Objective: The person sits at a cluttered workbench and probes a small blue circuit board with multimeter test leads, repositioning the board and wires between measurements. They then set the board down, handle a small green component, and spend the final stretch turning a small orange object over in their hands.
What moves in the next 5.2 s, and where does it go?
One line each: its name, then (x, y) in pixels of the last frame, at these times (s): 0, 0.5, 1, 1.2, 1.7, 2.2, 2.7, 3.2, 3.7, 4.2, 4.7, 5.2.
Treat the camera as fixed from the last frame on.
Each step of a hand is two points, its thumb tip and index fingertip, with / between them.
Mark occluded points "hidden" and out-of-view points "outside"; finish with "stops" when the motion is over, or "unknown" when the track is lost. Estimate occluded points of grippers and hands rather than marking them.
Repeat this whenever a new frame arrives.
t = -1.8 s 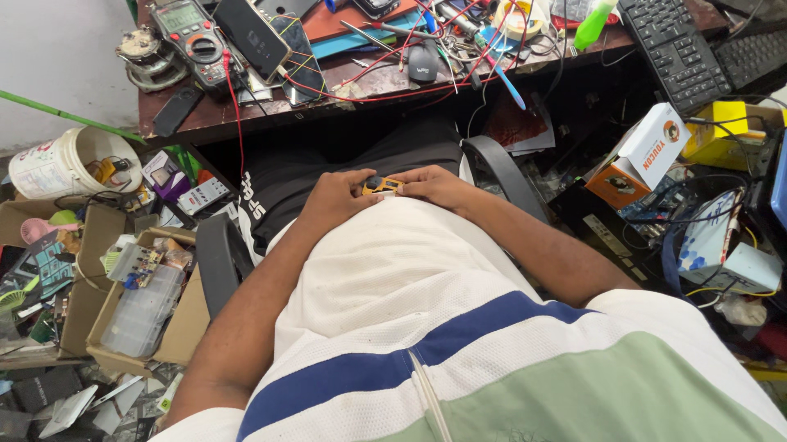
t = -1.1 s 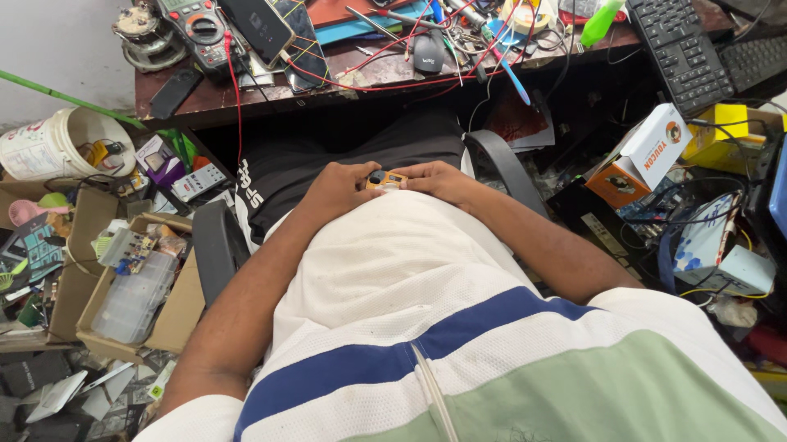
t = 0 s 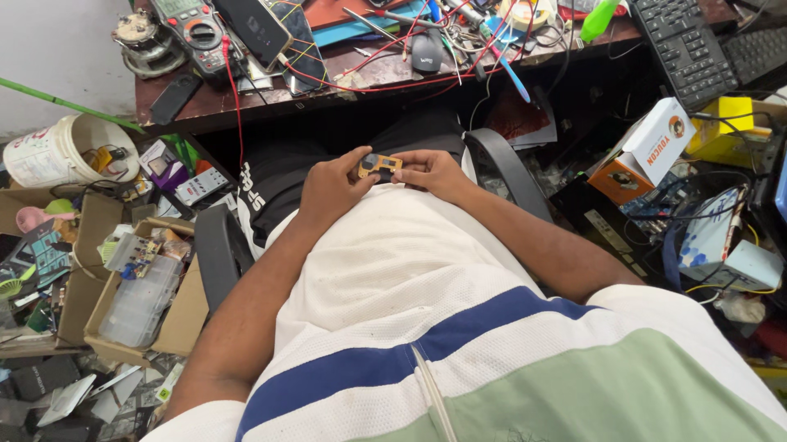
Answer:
small orange plastic frame with black insert: (379, 165) (384, 173) (386, 175) (387, 176) (387, 174) (387, 177) (387, 182) (387, 183) (385, 175) (370, 166) stops
left hand: (384, 174)/(376, 137) (390, 187)/(385, 147) (392, 189)/(389, 151) (392, 190)/(390, 152) (394, 191)/(389, 150) (393, 192)/(392, 151) (394, 194)/(400, 159) (395, 192)/(402, 160) (389, 183)/(388, 146) (396, 179)/(373, 131) stops
right hand: (392, 171)/(384, 157) (396, 172)/(382, 162) (395, 179)/(378, 163) (394, 183)/(377, 171) (393, 181)/(379, 168) (398, 186)/(384, 167) (393, 188)/(382, 187) (391, 189)/(387, 190) (389, 184)/(375, 175) (380, 180)/(369, 164) stops

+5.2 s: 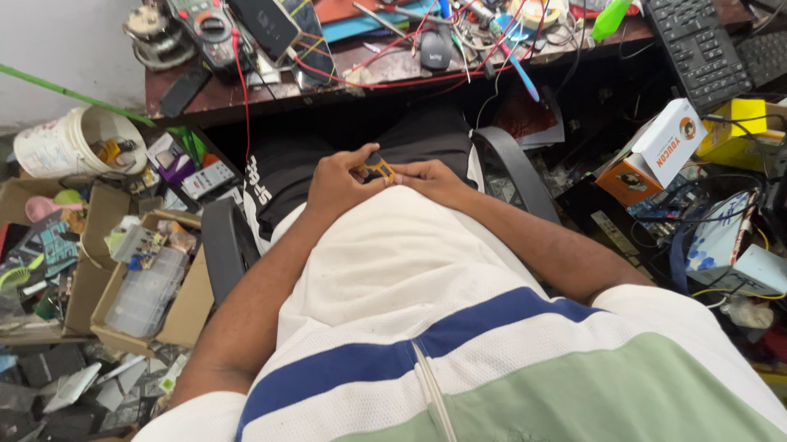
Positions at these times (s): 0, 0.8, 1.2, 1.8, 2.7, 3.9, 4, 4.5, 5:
small orange plastic frame with black insert: (381, 168) (383, 166) (381, 141) (383, 150) (386, 157) stops
left hand: (403, 177)/(386, 131) (396, 180)/(392, 127) (387, 161)/(378, 133) (392, 175)/(381, 160) (398, 183)/(383, 170) (386, 171)/(385, 162) stops
right hand: (388, 175)/(372, 165) (388, 172)/(375, 170) (388, 159)/(377, 154) (384, 168)/(373, 164) (386, 179)/(376, 169) (385, 171)/(374, 163) stops

